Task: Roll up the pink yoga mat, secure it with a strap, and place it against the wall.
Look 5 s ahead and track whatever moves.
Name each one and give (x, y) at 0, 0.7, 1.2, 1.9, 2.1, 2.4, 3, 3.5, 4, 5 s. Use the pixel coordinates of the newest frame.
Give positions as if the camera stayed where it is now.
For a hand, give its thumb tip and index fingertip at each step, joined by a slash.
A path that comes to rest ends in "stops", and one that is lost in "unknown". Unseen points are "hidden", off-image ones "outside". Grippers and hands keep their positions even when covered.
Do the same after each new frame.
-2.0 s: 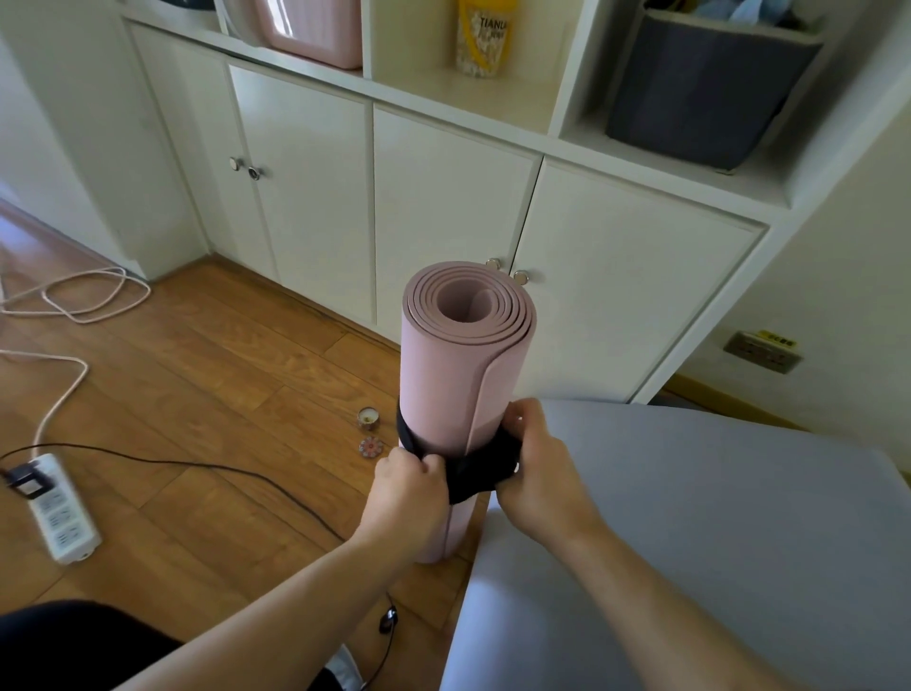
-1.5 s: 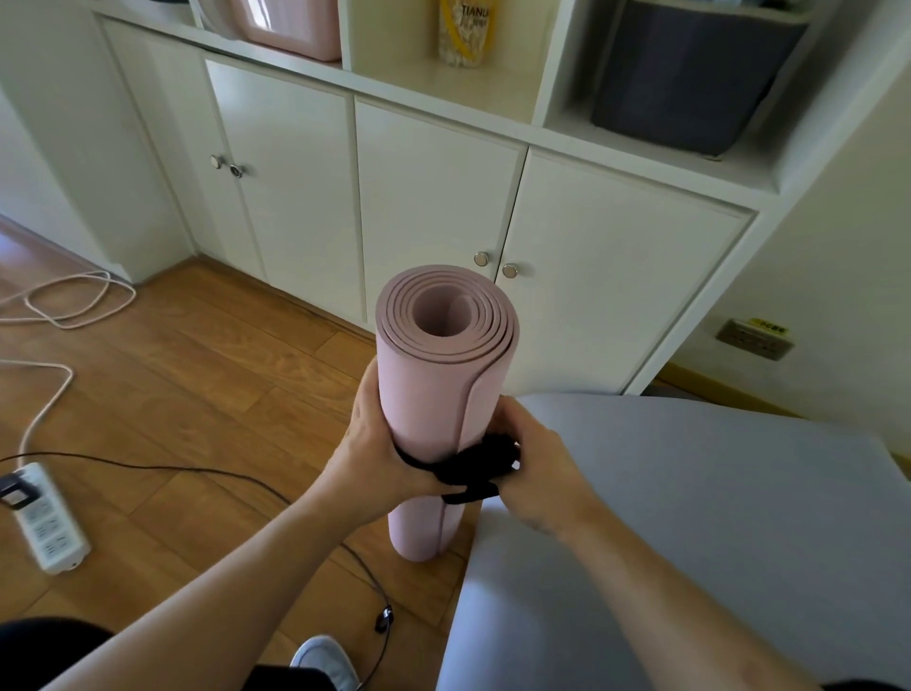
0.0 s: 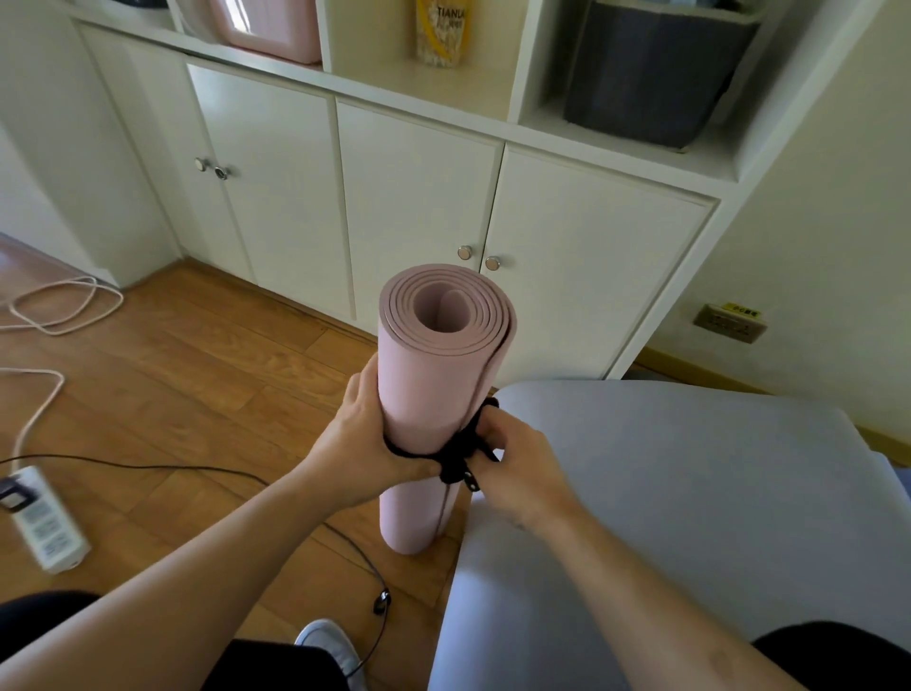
pink yoga mat: (428, 430) (417, 424) (422, 424) (416, 430) (417, 434) (430, 413) (695, 326) outside outside (731, 219)
black strap: (455, 453) (460, 441) (461, 435) (454, 443) (458, 448) (471, 435) (806, 365) outside outside (752, 257)
left hand: (446, 477)/(400, 354) (440, 430)/(385, 373) (443, 442)/(395, 393) (433, 471)/(399, 377) (435, 480)/(396, 368) (456, 444)/(412, 351) (830, 347)/(729, 246) outside outside (761, 230)/(723, 186)
right hand: (477, 450)/(467, 449) (507, 461)/(509, 464) (433, 465)/(429, 478) (430, 456)/(456, 458) (420, 461)/(455, 414) (480, 453)/(493, 402) (839, 314)/outside outside outside (741, 211)/(779, 189)

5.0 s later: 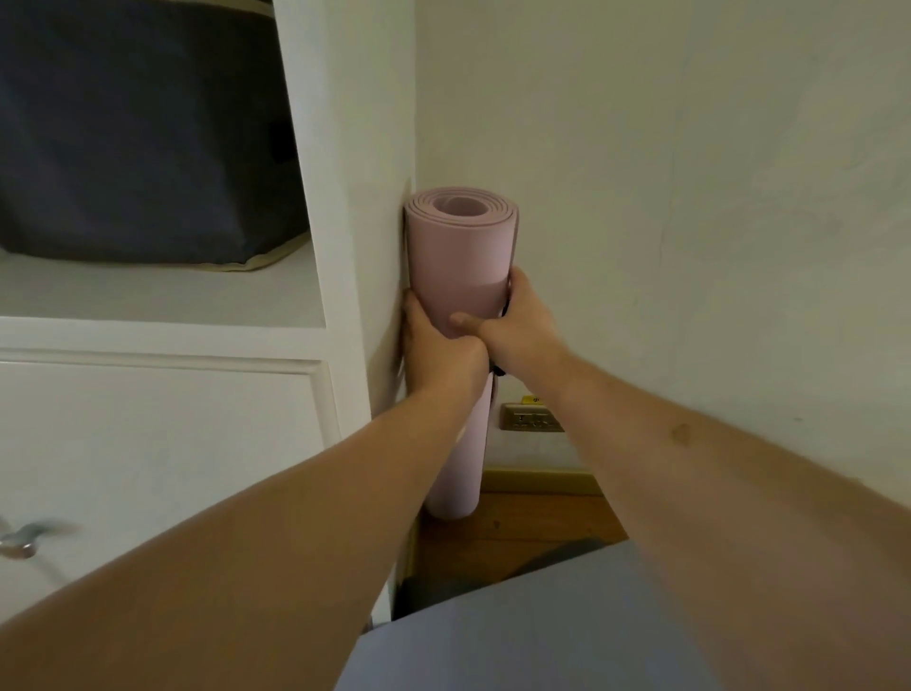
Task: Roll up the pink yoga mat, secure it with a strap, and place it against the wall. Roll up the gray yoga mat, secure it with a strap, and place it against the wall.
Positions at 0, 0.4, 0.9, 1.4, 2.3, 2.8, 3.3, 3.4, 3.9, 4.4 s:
pink yoga mat: (461, 313) (459, 321) (461, 339) (457, 341) (457, 407) stops
black strap: (498, 369) (498, 380) (497, 395) (487, 394) (467, 393) stops
gray yoga mat: (527, 634) (527, 634) (527, 634) (527, 634) (527, 634) (527, 634) outside outside outside hidden
left hand: (482, 341)/(416, 282) (476, 359)/(422, 297) (476, 372)/(436, 312) (475, 374)/(432, 320) outside/(428, 603) outside outside outside outside unknown
right hand: (449, 315)/(493, 268) (448, 333)/(489, 290) (455, 350)/(488, 316) (446, 356)/(480, 320) (518, 685)/(524, 579) outside outside outside outside unknown

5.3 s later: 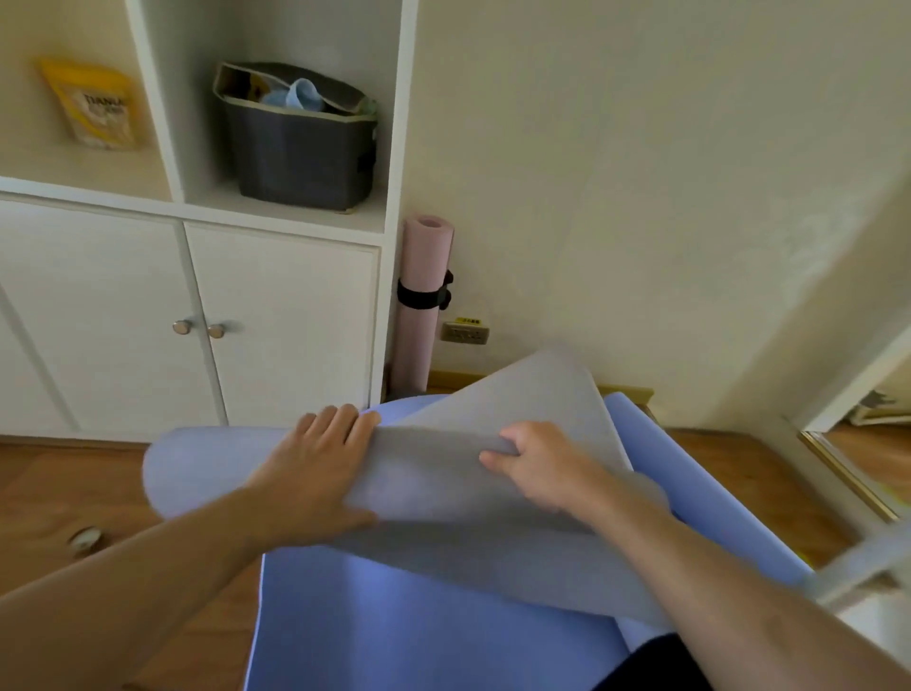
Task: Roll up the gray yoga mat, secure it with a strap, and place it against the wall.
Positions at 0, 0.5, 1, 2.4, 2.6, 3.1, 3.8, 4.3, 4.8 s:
gray yoga mat: (448, 477) (498, 476) (498, 492) (521, 475) (516, 499) (512, 470) (476, 554) (477, 591) (480, 589)
left hand: (382, 506)/(369, 431) (443, 477)/(470, 460) (493, 462)/(507, 457) (514, 421)/(545, 413) (540, 445)/(560, 412) (442, 366)/(453, 298) (352, 510)/(372, 487) (444, 540)/(399, 513) (453, 553)/(403, 537)
right hand: (477, 454)/(504, 471) (608, 429)/(601, 416) (596, 534)/(639, 534) (606, 482)/(612, 413) (609, 476)/(602, 436) (656, 436)/(652, 399) (608, 556)/(594, 522) (531, 548)/(574, 528) (543, 544)/(577, 524)

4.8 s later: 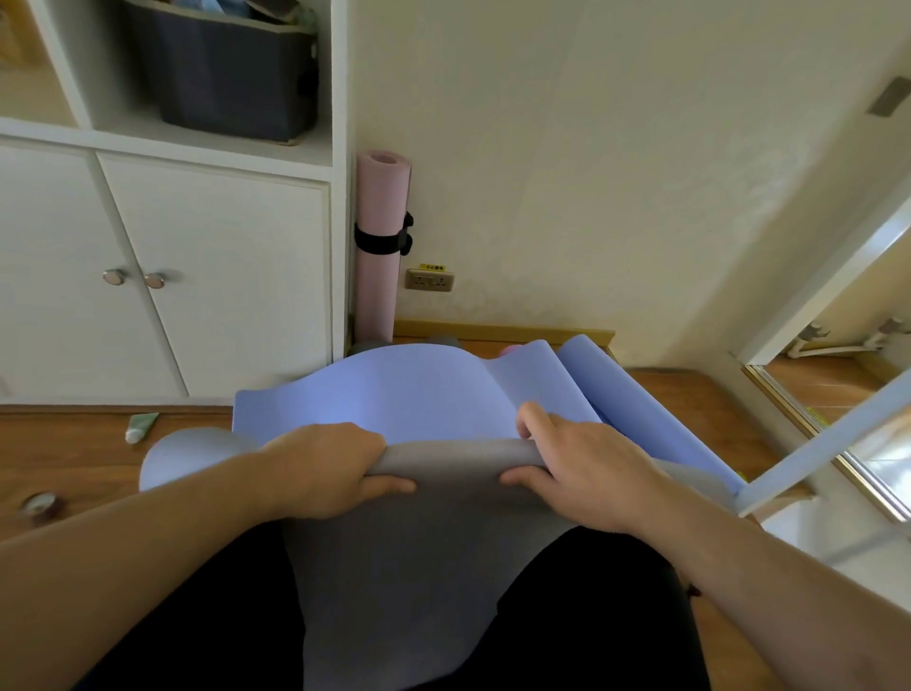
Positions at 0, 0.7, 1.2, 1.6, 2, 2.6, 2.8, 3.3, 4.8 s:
gray yoga mat: (441, 513) (440, 510) (440, 536) (443, 523) (442, 479) (464, 490) (464, 489) (463, 510) (463, 519)
left hand: (414, 482)/(365, 473) (420, 460)/(376, 455) (420, 494)/(375, 504) (423, 474)/(380, 480) (412, 400)/(386, 387) (420, 430)/(388, 405) (419, 449)/(392, 417) (417, 456)/(372, 450) (421, 465)/(387, 454)
right hand: (501, 468)/(533, 448) (504, 452)/(541, 441) (520, 491)/(548, 479) (518, 474)/(556, 475) (518, 421)/(550, 422) (534, 433)/(574, 413) (539, 444)/(565, 406) (541, 459)/(580, 458) (536, 472)/(562, 469)

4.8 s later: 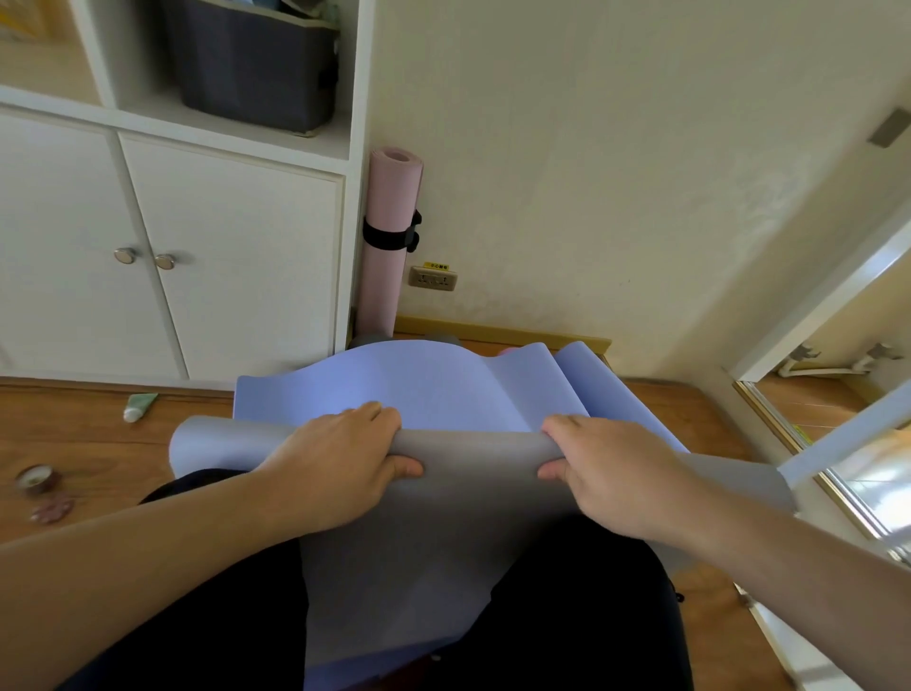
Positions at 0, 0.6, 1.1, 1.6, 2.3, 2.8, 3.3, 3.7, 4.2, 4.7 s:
gray yoga mat: (463, 506) (451, 508) (450, 448) (469, 480) (464, 500) (457, 496) (463, 492) (462, 488) (463, 475) (459, 486)
left hand: (425, 452)/(392, 440) (420, 482)/(393, 438) (408, 374)/(387, 354) (432, 435)/(413, 408) (429, 477)/(407, 442) (417, 469)/(406, 432) (414, 477)/(403, 442) (414, 467)/(398, 437) (433, 442)/(424, 410) (431, 442)/(426, 415)
right hand: (535, 464)/(559, 463) (528, 495)/(559, 460) (530, 426)/(572, 410) (553, 460)/(573, 437) (548, 491)/(570, 458) (538, 478)/(545, 454) (528, 480)/(558, 457) (525, 492)/(533, 452) (538, 464)/(550, 430) (516, 468)/(531, 422)

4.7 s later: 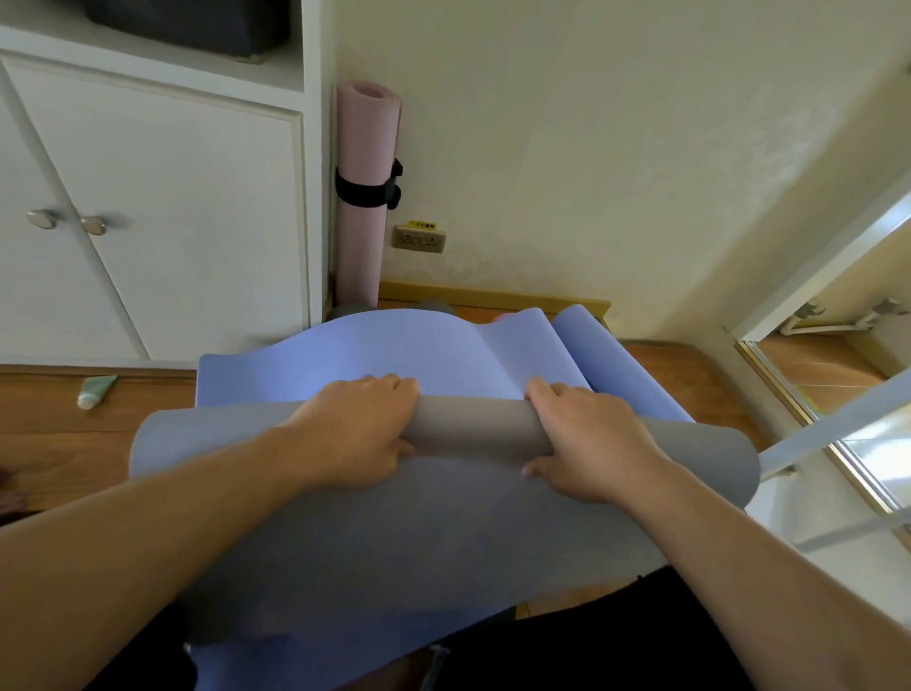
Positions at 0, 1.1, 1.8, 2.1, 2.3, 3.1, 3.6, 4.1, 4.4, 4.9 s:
gray yoga mat: (448, 492) (438, 488) (446, 501) (445, 494) (453, 494) (457, 495) (456, 487) (452, 479) (449, 479) (453, 471)
left hand: (415, 440)/(408, 408) (417, 455)/(412, 422) (408, 490)/(418, 434) (423, 476)/(428, 432) (433, 487)/(432, 417) (439, 484)/(427, 430) (437, 485)/(435, 423) (435, 474)/(437, 419) (419, 472)/(418, 430) (418, 464)/(420, 420)
right hand: (515, 467)/(533, 412) (497, 479)/(496, 409) (495, 496)/(510, 433) (492, 475)/(499, 424) (498, 470)/(501, 415) (495, 469)/(499, 427) (494, 465)/(494, 421) (493, 476)/(499, 429) (489, 500)/(495, 434) (500, 493)/(503, 436)

